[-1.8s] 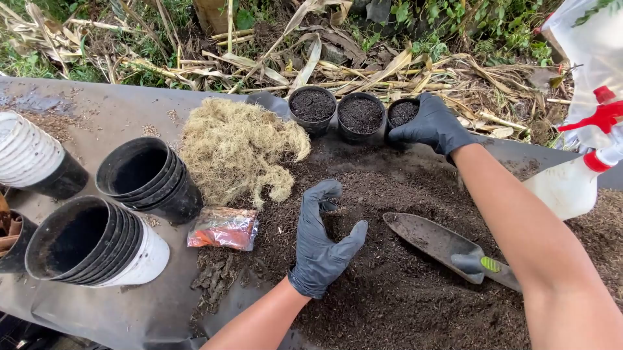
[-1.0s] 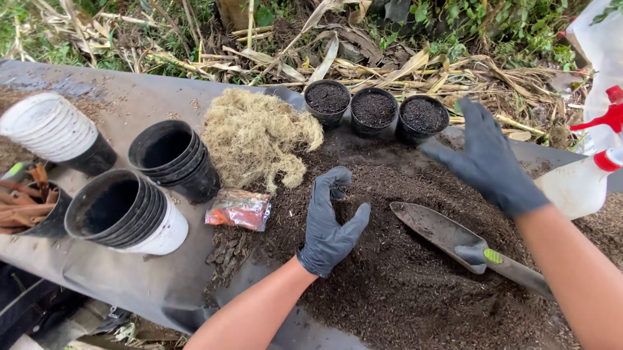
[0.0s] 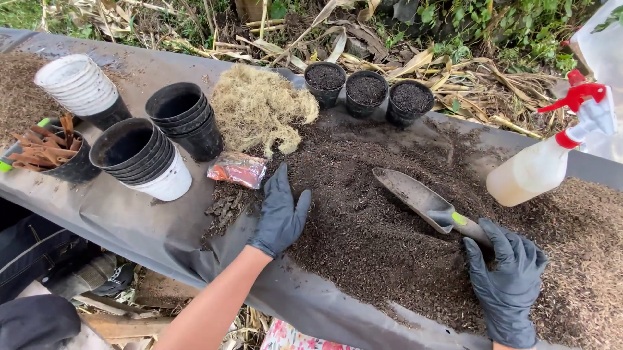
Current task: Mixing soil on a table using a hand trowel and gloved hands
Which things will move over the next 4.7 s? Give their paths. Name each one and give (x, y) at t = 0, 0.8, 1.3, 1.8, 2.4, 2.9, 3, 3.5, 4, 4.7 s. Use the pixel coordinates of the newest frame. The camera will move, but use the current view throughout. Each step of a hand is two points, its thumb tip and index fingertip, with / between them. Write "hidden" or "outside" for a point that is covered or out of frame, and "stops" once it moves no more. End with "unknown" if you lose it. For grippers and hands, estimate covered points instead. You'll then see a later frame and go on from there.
metal hand trowel with grey and green handle: (436, 210) (450, 212) (459, 212) (484, 212) (489, 207) (482, 211) (487, 210) (490, 209) (472, 235) (382, 287)
pile of dark potting soil: (382, 228) (383, 220) (375, 215) (382, 222) (390, 219) (384, 221) (384, 222) (384, 223) (386, 225) (395, 215)
left hand: (307, 193)/(284, 164) (329, 138)/(314, 157) (263, 156)/(253, 140) (314, 164)/(312, 148) (370, 153)/(382, 148) (370, 190)/(371, 152) (370, 197)/(372, 152) (368, 201)/(369, 165) (354, 169)/(364, 148) (347, 159)/(370, 151)
right hand: (471, 239)/(485, 220) (484, 240)/(496, 225) (492, 244)/(508, 223) (513, 239)/(531, 234) (511, 238)/(534, 231) (494, 241)/(516, 232) (493, 243)/(517, 229) (496, 241)/(514, 228) (485, 265)/(505, 244) (403, 287)/(426, 292)

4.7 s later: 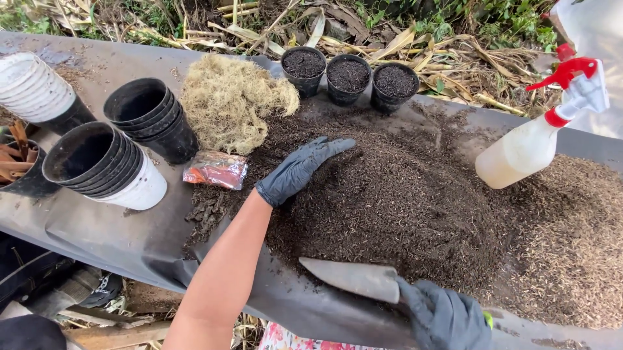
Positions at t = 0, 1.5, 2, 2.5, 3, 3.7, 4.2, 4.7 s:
metal hand trowel with grey and green handle: (375, 282) (411, 150) (420, 167) (451, 204) (509, 225) (443, 146) (379, 134) (420, 155)
pile of dark potting soil: (385, 206) (375, 217) stops
left hand: (330, 152)/(354, 142) (328, 143)/(329, 135) (325, 136)/(341, 134) (343, 161)/(345, 143) (346, 167)/(328, 136) (310, 129)/(316, 120) (318, 133)/(312, 126) (322, 131)/(347, 138)
right hand: (396, 281)/(420, 284) (431, 173)/(427, 158) (447, 187)/(452, 163) (492, 216)/(475, 196) (534, 253)/(533, 248) (462, 158)/(465, 148) (409, 153)/(403, 141) (452, 173)/(452, 157)

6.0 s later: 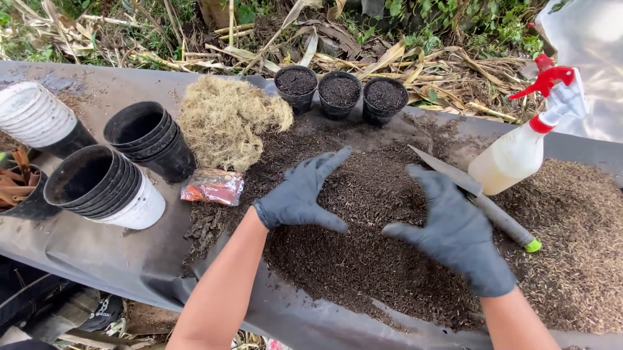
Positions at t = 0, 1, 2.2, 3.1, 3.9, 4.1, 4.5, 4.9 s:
left hand: (348, 229)/(351, 147) (348, 226)/(360, 181) (349, 225)/(357, 178) stops
right hand: (379, 227)/(406, 165) (366, 229)/(363, 195) (370, 234)/(365, 192) stops

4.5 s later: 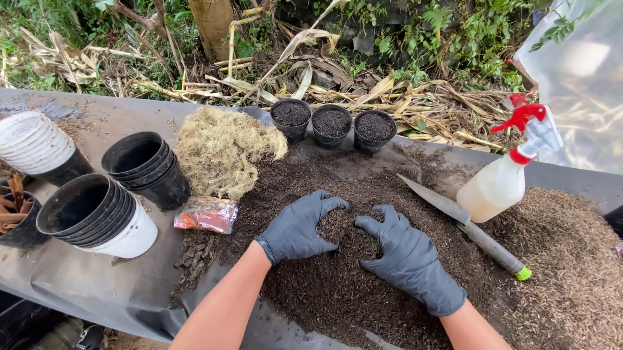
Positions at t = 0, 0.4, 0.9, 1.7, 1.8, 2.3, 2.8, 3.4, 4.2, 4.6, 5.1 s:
metal hand trowel with grey and green handle: (458, 216) (458, 216) (458, 216) (458, 216) (458, 216) (458, 216) (458, 216) (458, 216) (458, 216) (456, 218) (440, 192)
left hand: (341, 249)/(350, 208) (341, 248)/(349, 207) (343, 249)/(350, 205) (334, 217)/(336, 190) (329, 208)/(331, 182) (336, 209)/(338, 200) (344, 239)/(347, 202) (327, 197)/(327, 184) (327, 198)/(332, 185) stops
right hand: (361, 263)/(356, 219) (361, 264)/(357, 219) (363, 263)/(357, 219) (382, 218)/(378, 201) (389, 213)/(392, 190) (394, 208)/(399, 188) (401, 222)/(393, 215) (386, 227)/(382, 214) (383, 228)/(376, 201) (464, 227)/(470, 235) (453, 207)/(464, 207)

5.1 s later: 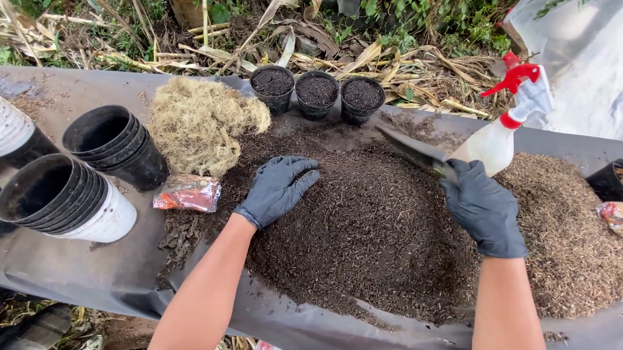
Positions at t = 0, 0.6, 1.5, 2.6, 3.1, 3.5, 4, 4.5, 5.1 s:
metal hand trowel with grey and green handle: (432, 160) (413, 164) (394, 167) (417, 159) (398, 186) (402, 255) (343, 274) (321, 284) (420, 257)
pile of dark potting soil: (355, 227) (353, 228) (350, 228) (355, 232) (357, 234) (360, 225) (368, 223) (364, 221) (359, 228)
left hand: (318, 174)/(320, 161) (315, 172)/(318, 162) (273, 147)/(288, 140) (289, 139)/(318, 124) (317, 202)/(325, 156) (315, 214)/(328, 159) (304, 174)/(322, 155) (254, 141)/(306, 149) (305, 189)/(315, 156)
right hand: (443, 175)/(453, 176) (423, 180)/(429, 175) (412, 178)/(417, 170) (425, 184)/(433, 168) (433, 198)/(429, 180) (431, 282)/(428, 262) (372, 288)/(375, 269) (348, 306)/(346, 281) (437, 285)/(446, 261)

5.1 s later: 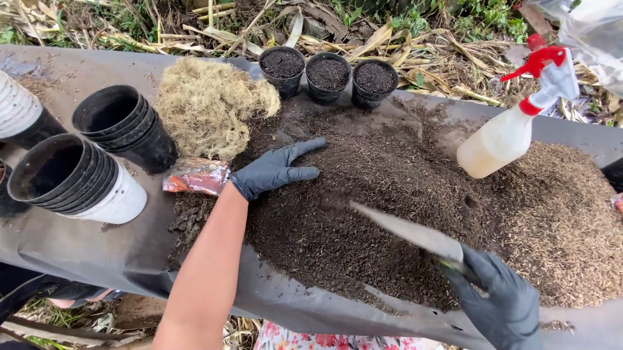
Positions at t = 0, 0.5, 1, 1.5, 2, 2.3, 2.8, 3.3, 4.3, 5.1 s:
metal hand trowel with grey and green handle: (431, 242) (411, 248) (445, 194) (356, 193) (409, 211) (481, 214) (499, 209) (466, 169) (450, 177) (457, 162)
pile of dark potting soil: (370, 212) (367, 209) (361, 211) (360, 209) (357, 211) (361, 212) stops
left hand: (317, 172)/(326, 139) (318, 169)/(328, 141) (312, 158)/(326, 139) (312, 163)/(319, 124) (320, 193)/(332, 138) (321, 193)/(334, 141) (321, 193)/(333, 140) (318, 189)/(332, 140) (308, 169)/(323, 156) (310, 147)/(315, 136)
right hand: (446, 271)/(456, 247) (449, 249)/(439, 232) (453, 215)/(466, 198) (379, 214)/(383, 197) (431, 228)/(437, 222) (488, 239)/(500, 226) (501, 227)/(509, 226) (469, 193)/(477, 197) (467, 189)/(472, 177) (467, 180)/(474, 163)

